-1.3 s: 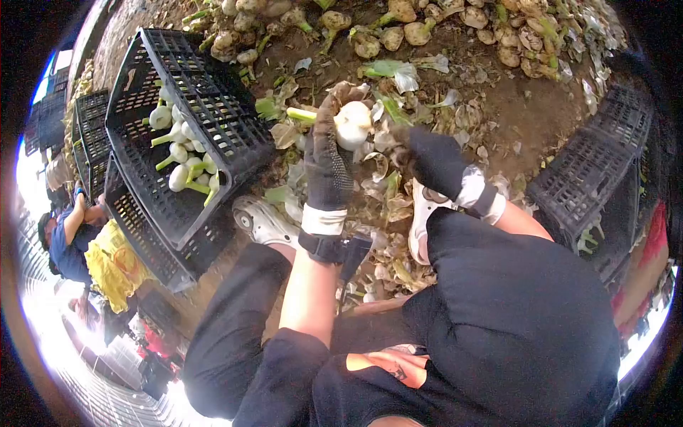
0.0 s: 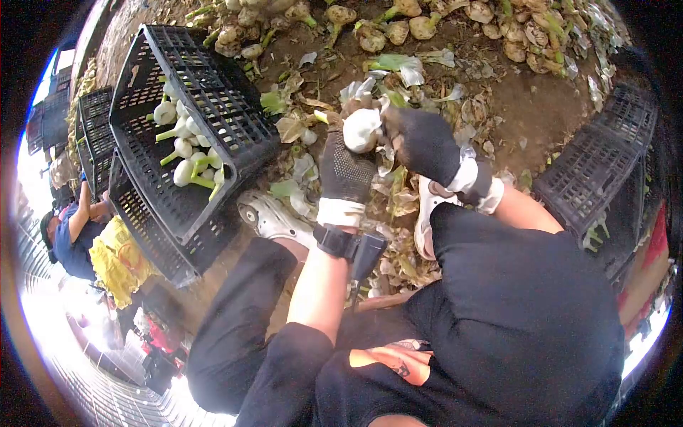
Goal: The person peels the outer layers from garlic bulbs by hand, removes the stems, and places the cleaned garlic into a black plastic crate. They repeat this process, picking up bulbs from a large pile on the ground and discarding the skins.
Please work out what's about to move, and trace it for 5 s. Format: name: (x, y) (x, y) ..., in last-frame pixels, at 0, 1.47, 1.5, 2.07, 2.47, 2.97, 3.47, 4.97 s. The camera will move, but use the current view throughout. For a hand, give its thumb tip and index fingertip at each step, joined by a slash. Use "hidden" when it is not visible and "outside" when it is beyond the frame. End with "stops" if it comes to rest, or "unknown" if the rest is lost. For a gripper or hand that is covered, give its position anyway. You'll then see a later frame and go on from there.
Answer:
garlic bulb: (362, 129) (345, 124) (331, 119) hidden hidden hidden hidden hidden
garlic bulb: (370, 38) (370, 38) (370, 38) (370, 38) (347, 80) (354, 112) (368, 115) (363, 130)
left hand: (366, 136)/(350, 115) (323, 122)/(327, 104) (288, 114)/(304, 96) (183, 137)/(215, 90) (343, 116)/(334, 92) (373, 122)/(342, 93) (383, 127)/(342, 88) (375, 135)/(362, 122)
right hand: (388, 124)/(384, 116) (410, 101)/(407, 90) (404, 114)/(403, 98) (384, 93)/(374, 78) (345, 66)/(346, 57) (408, 85)/(392, 73) (382, 102)/(375, 110) (389, 132)/(379, 113)

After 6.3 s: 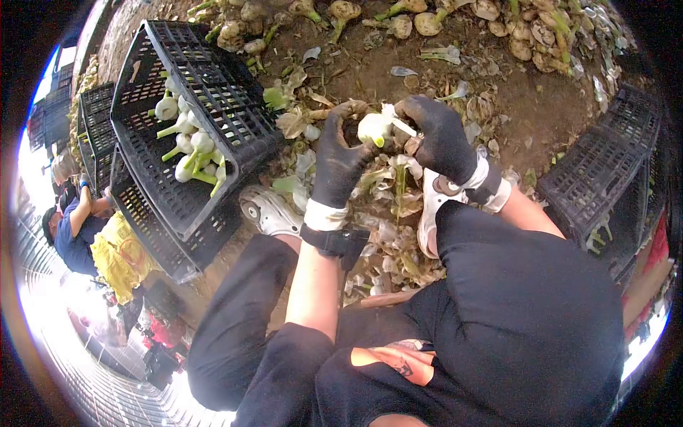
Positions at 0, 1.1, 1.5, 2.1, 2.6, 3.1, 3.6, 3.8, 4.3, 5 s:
garlic bulb: (374, 128) (98, 225) hidden hidden hidden hidden hidden hidden hidden hidden
garlic bulb: (427, 23) (427, 23) (381, 94) (378, 114) (379, 117) (369, 119) (381, 132) (375, 122) (363, 122) (149, 142)
garlic bulb: (400, 27) (400, 27) (400, 27) (400, 27) (400, 27) (400, 27) (400, 27) (400, 27) (400, 27) (389, 75)
left hand: (380, 141)/(363, 110) (123, 218)/(123, 152) (385, 114)/(355, 74) (380, 125)/(362, 87) (356, 115)/(375, 102) (376, 126)/(369, 106) (385, 138)/(363, 102) (381, 136)/(361, 97) (353, 114)/(347, 91) (169, 143)/(211, 78)
right hand: (392, 133)/(393, 114) (436, 25)/(438, 5) (397, 76)/(390, 72) (384, 103)/(382, 108) (402, 108)/(388, 89) (396, 117)/(387, 106) (421, 94)/(415, 85) (409, 112)/(398, 83) (393, 146)/(388, 132) (393, 35)/(389, 12)

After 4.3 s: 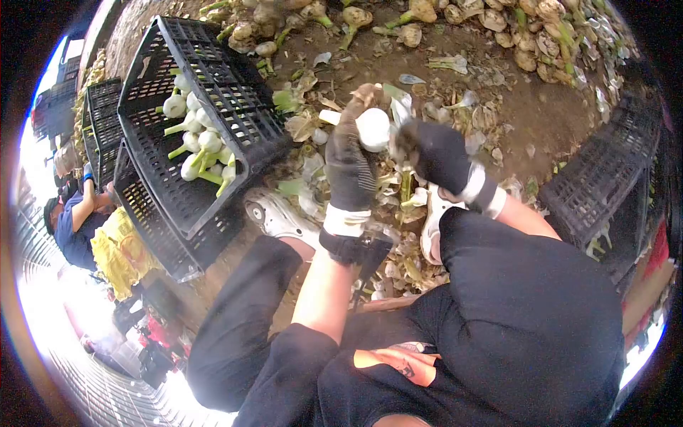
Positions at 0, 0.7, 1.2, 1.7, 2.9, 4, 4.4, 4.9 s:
garlic bulb: (372, 128) (161, 137) hidden hidden hidden hidden hidden hidden
garlic bulb: (411, 35) (398, 82) (388, 118) (389, 123) (379, 124) (397, 132) (391, 115) (362, 123)
left hand: (366, 119)/(359, 97) (182, 138)/(227, 76) (397, 134)/(376, 99) (393, 135)/(374, 95) (375, 115)/(382, 114) (397, 147)/(381, 114) (383, 125)/(365, 105) (365, 121)/(356, 89)
right hand: (401, 152)/(396, 138) (403, 44)/(400, 20) (384, 117)/(381, 95) (402, 115)/(395, 113) (403, 128)/(395, 112) (418, 125)/(413, 103) (412, 121)/(414, 115) (413, 147)/(411, 122)

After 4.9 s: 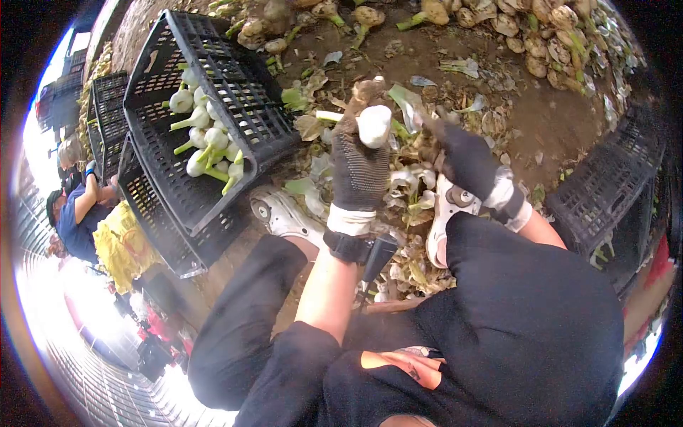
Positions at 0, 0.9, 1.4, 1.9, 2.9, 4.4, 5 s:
garlic bulb: (374, 125) (187, 154) (118, 229) hidden hidden hidden hidden
garlic bulb: (435, 12) (411, 66) (393, 105) (405, 116) (376, 127) (382, 129) (185, 156)
garlic bulb: (367, 17) (367, 17) (367, 17) (367, 17) (367, 17) (367, 17) (371, 59)
left hand: (377, 124)/(369, 91) (162, 162)/(165, 143) (130, 203)/(129, 181) (412, 133)/(382, 86) (397, 129)/(361, 100) (355, 121)/(367, 102) (154, 171)/(174, 126)
right hand: (424, 151)/(422, 125) (434, 34)/(423, 21) (412, 88)/(407, 85) (419, 100)/(405, 100) (408, 147)/(392, 131) (409, 108)/(401, 87) (369, 36)/(362, 27)

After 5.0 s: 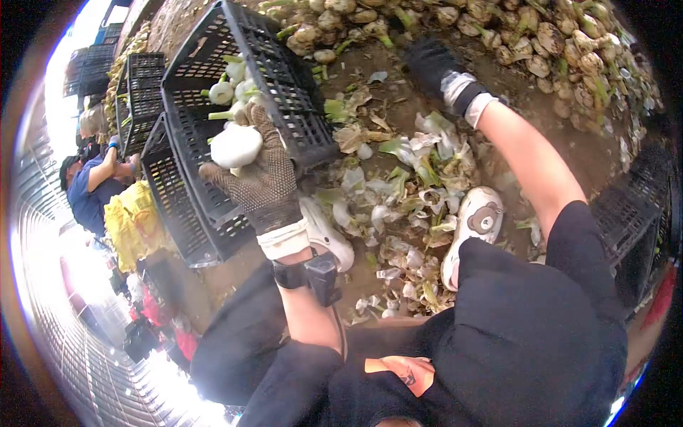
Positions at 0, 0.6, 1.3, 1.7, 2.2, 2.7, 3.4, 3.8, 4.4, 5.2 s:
garlic bulb: (417, 85) (414, 130) (422, 141) (420, 143) (434, 147) (427, 139) (419, 148) (426, 145) (414, 145) hidden
left hand: (199, 155)/(226, 115) (423, 148)/(394, 112) (425, 145)/(410, 119) (421, 144)/(423, 130) (438, 163)/(420, 123) (436, 158)/(415, 124) (419, 150)/(411, 125) (428, 143)/(420, 112) (402, 128)/(406, 111) (433, 129)/(431, 107)
right hand: (416, 63)/(410, 53) (435, 116)/(421, 114) (447, 134)/(440, 137) (453, 145)/(450, 126) (468, 138)/(464, 119) (452, 149)/(458, 142) (444, 143)/(451, 136) (450, 148)/(456, 134) (444, 150)/(442, 123) (523, 75)/(536, 54)

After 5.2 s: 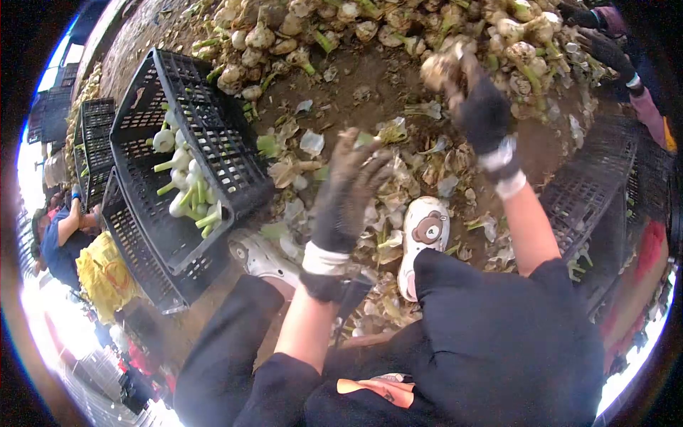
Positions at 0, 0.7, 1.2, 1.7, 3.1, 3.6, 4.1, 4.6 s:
garlic bulb: (441, 70) (379, 167) (366, 170) (357, 168) (353, 207) (328, 237) (355, 406) hidden
left hand: (343, 158)/(347, 132) (384, 188)/(358, 143) (370, 183)/(334, 138) (379, 195)/(367, 172) (336, 209)/(323, 172) (293, 265)/(298, 211) (373, 419)/(336, 387) unknown
right hand: (442, 77)/(455, 52) (384, 158)/(386, 165) (379, 161)/(387, 171) (387, 170)/(380, 155) (379, 197)/(380, 187) (373, 216)/(374, 187) (442, 274)/(429, 235) unknown

